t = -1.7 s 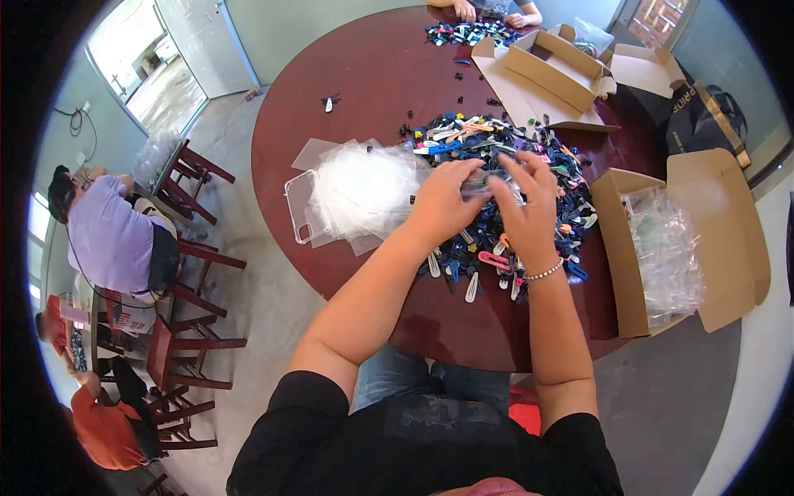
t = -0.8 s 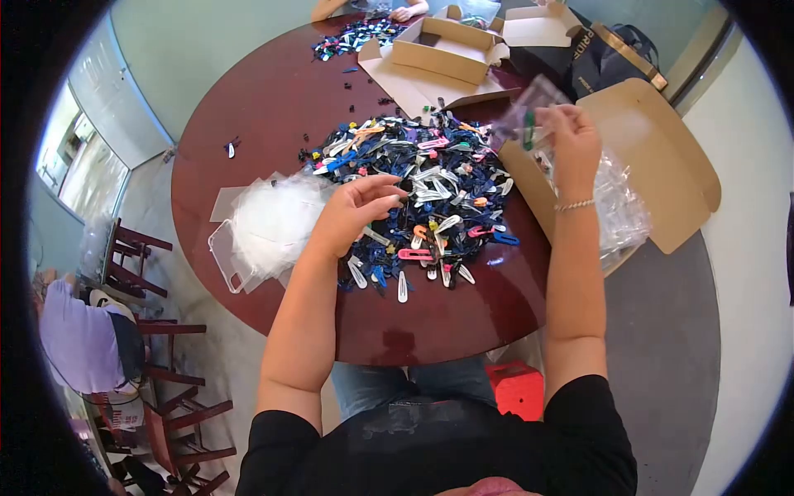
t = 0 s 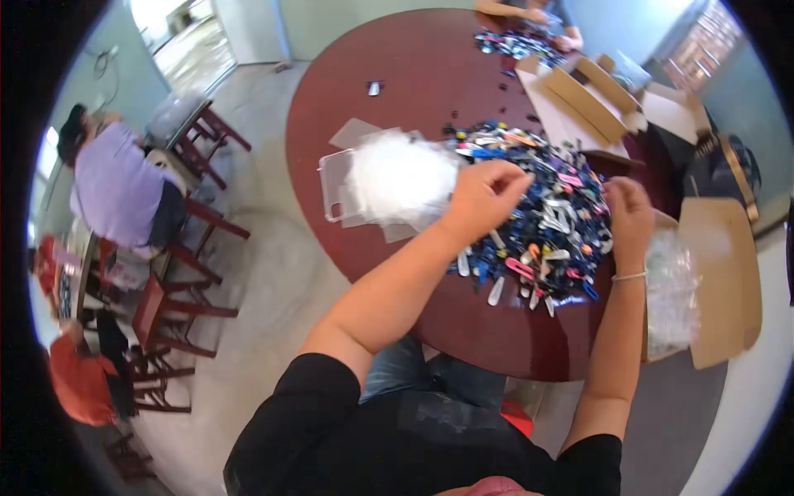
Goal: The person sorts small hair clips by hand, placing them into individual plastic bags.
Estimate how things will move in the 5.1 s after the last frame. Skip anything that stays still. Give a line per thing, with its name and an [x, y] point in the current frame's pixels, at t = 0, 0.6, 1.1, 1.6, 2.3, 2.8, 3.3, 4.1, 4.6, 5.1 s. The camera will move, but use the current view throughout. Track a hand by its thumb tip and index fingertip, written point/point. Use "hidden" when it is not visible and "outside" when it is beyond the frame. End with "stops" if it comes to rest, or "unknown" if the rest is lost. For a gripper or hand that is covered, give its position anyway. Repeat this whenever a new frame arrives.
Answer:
clear phone case: [340, 186] [340, 186] [340, 186] [343, 183] [437, 143] [399, 175] [388, 173] stops
small clear plastic bag: hidden hidden hidden hidden [445, 177] [461, 163] [555, 209] [558, 210] [551, 219] [547, 215]
left hand: [525, 180]/[522, 182] [528, 183]/[520, 186] [495, 151]/[493, 149] [330, 192]/[326, 175] [398, 159]/[405, 136] [376, 175]/[373, 172] [529, 172]/[525, 168] [539, 215]/[537, 217] [538, 222]/[536, 219] [537, 222]/[540, 214]
right hand: [610, 190]/[610, 180] [427, 206]/[438, 171] [455, 192]/[461, 195] [450, 202]/[454, 200] [422, 206]/[424, 200] [475, 183]/[474, 179] [577, 220]/[575, 218] [584, 208]/[594, 196] [559, 224]/[568, 223] [557, 229]/[560, 215]

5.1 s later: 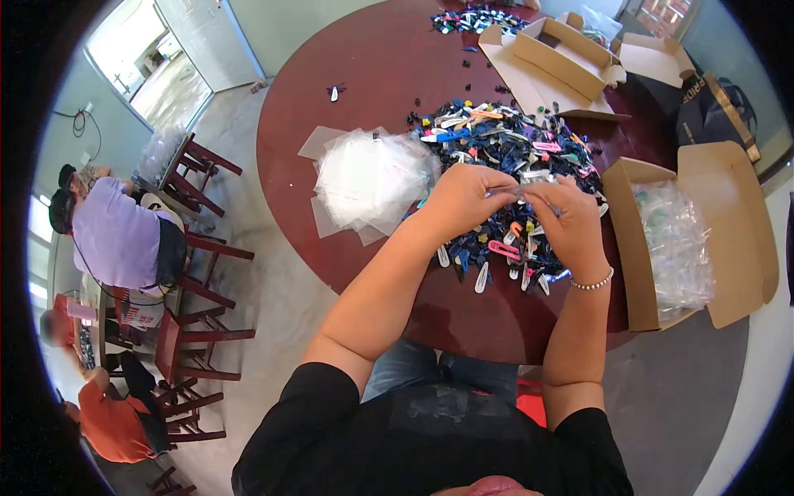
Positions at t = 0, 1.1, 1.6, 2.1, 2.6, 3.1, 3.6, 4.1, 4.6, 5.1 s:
small clear plastic bag: [519, 190] [489, 190] [497, 190] [486, 155] [473, 149] [473, 150] [473, 150] [473, 153] [479, 159] [495, 170]
white snap hair clip: hidden hidden hidden hidden hidden hidden [551, 199] [556, 186] [546, 180] [548, 173]
left hand: [510, 199]/[512, 189] [490, 197]/[499, 172] [496, 208]/[504, 179] [481, 178]/[469, 153] [478, 172]/[463, 149] unknown
right hand: [530, 203]/[530, 187] [505, 224]/[497, 206] [507, 222]/[511, 213] [559, 177]/[560, 165] [555, 168]/[557, 167] [569, 173]/[569, 173] [567, 195]/[566, 188] [562, 197]/[565, 191] [543, 190]/[548, 175] [548, 177]/[553, 174]

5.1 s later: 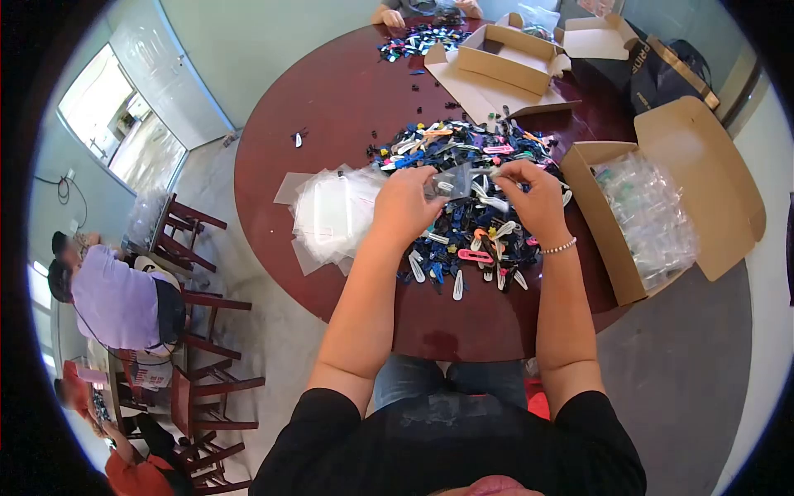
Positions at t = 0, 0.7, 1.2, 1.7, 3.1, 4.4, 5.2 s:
small clear plastic bag: [449, 184] [458, 197] [433, 161] [437, 163] [439, 166] [443, 168] [456, 185]
white snap hair clip: [498, 175] [463, 194] [430, 171] [429, 173] hidden hidden hidden
left hand: [444, 202]/[434, 173] [455, 210]/[451, 175] [451, 184]/[434, 158] [447, 182]/[432, 161] [447, 185]/[433, 171] [445, 188]/[429, 168] [456, 205]/[444, 172]
right hand: [498, 179]/[503, 174] [480, 195]/[474, 185] [527, 168]/[525, 164] [486, 219]/[486, 208] [464, 218]/[456, 215] [462, 209]/[460, 200] [483, 184]/[478, 172]

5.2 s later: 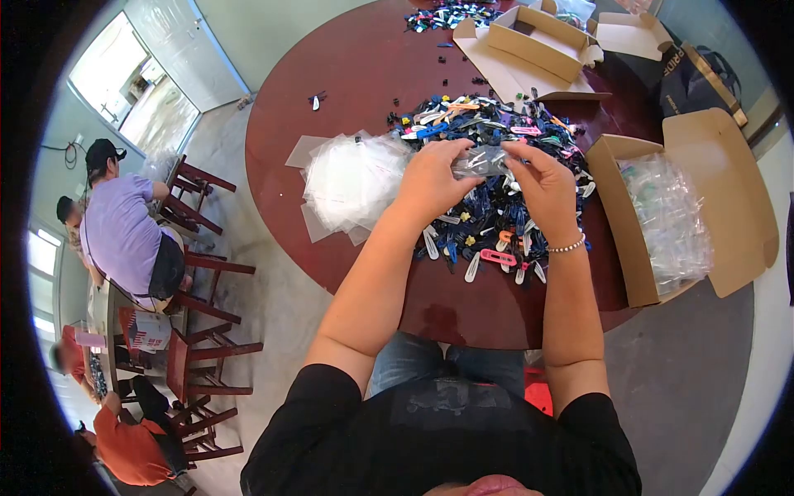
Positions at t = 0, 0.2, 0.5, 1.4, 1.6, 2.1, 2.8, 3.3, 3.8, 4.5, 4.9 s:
small clear plastic bag: [481, 161] [482, 158] [455, 128] [477, 153] [468, 142] [466, 143] [477, 153] [485, 156] [543, 158] [645, 178] [639, 181]
small yellow flower clip: [465, 216] [465, 216] [465, 216] [480, 160] [472, 149] [471, 148] [479, 159] [486, 162] [544, 165] [640, 180] hidden
small yellow flower clip: [470, 241] [470, 241] [470, 241] [470, 241] [470, 241] [470, 241] [507, 157] [493, 159] [538, 164] [646, 181] hidden
left hand: [478, 182]/[469, 146] [476, 177]/[466, 144] [468, 150]/[454, 130] [475, 173]/[462, 139] [466, 165]/[452, 134] [468, 165]/[450, 135] [474, 172]/[463, 138] [481, 177]/[472, 139] [492, 188]/[478, 135] [487, 184]/[477, 149] [488, 182]/[479, 152]
right hand: [510, 163]/[506, 150] [524, 155]/[523, 144] [475, 222]/[469, 212] [521, 154]/[520, 149] [491, 198]/[491, 190] [476, 236]/[473, 226] [508, 175]/[512, 169] [526, 155]/[527, 163] [576, 146]/[574, 149] [659, 163]/[659, 162] [649, 143]/[653, 133]

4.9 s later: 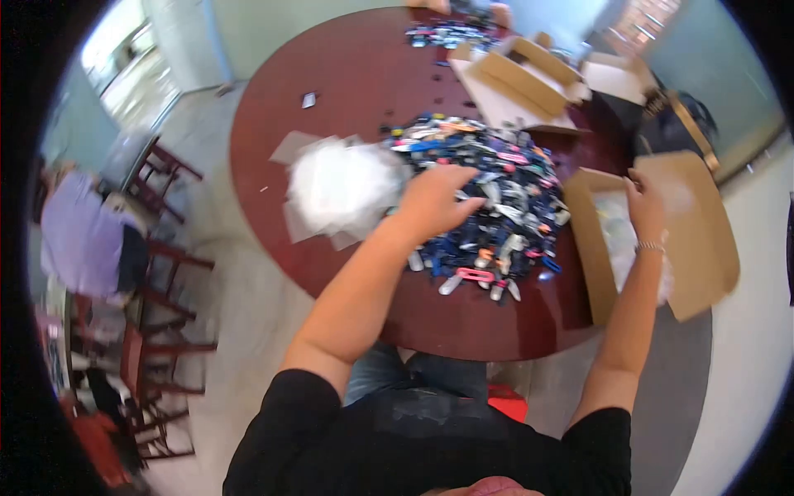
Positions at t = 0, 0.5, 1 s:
left hand: [477, 202]/[472, 173] [452, 153]/[448, 146] [447, 152]/[443, 148]
right hand: [625, 180]/[629, 172] [370, 201]/[365, 173] [379, 203]/[383, 197]

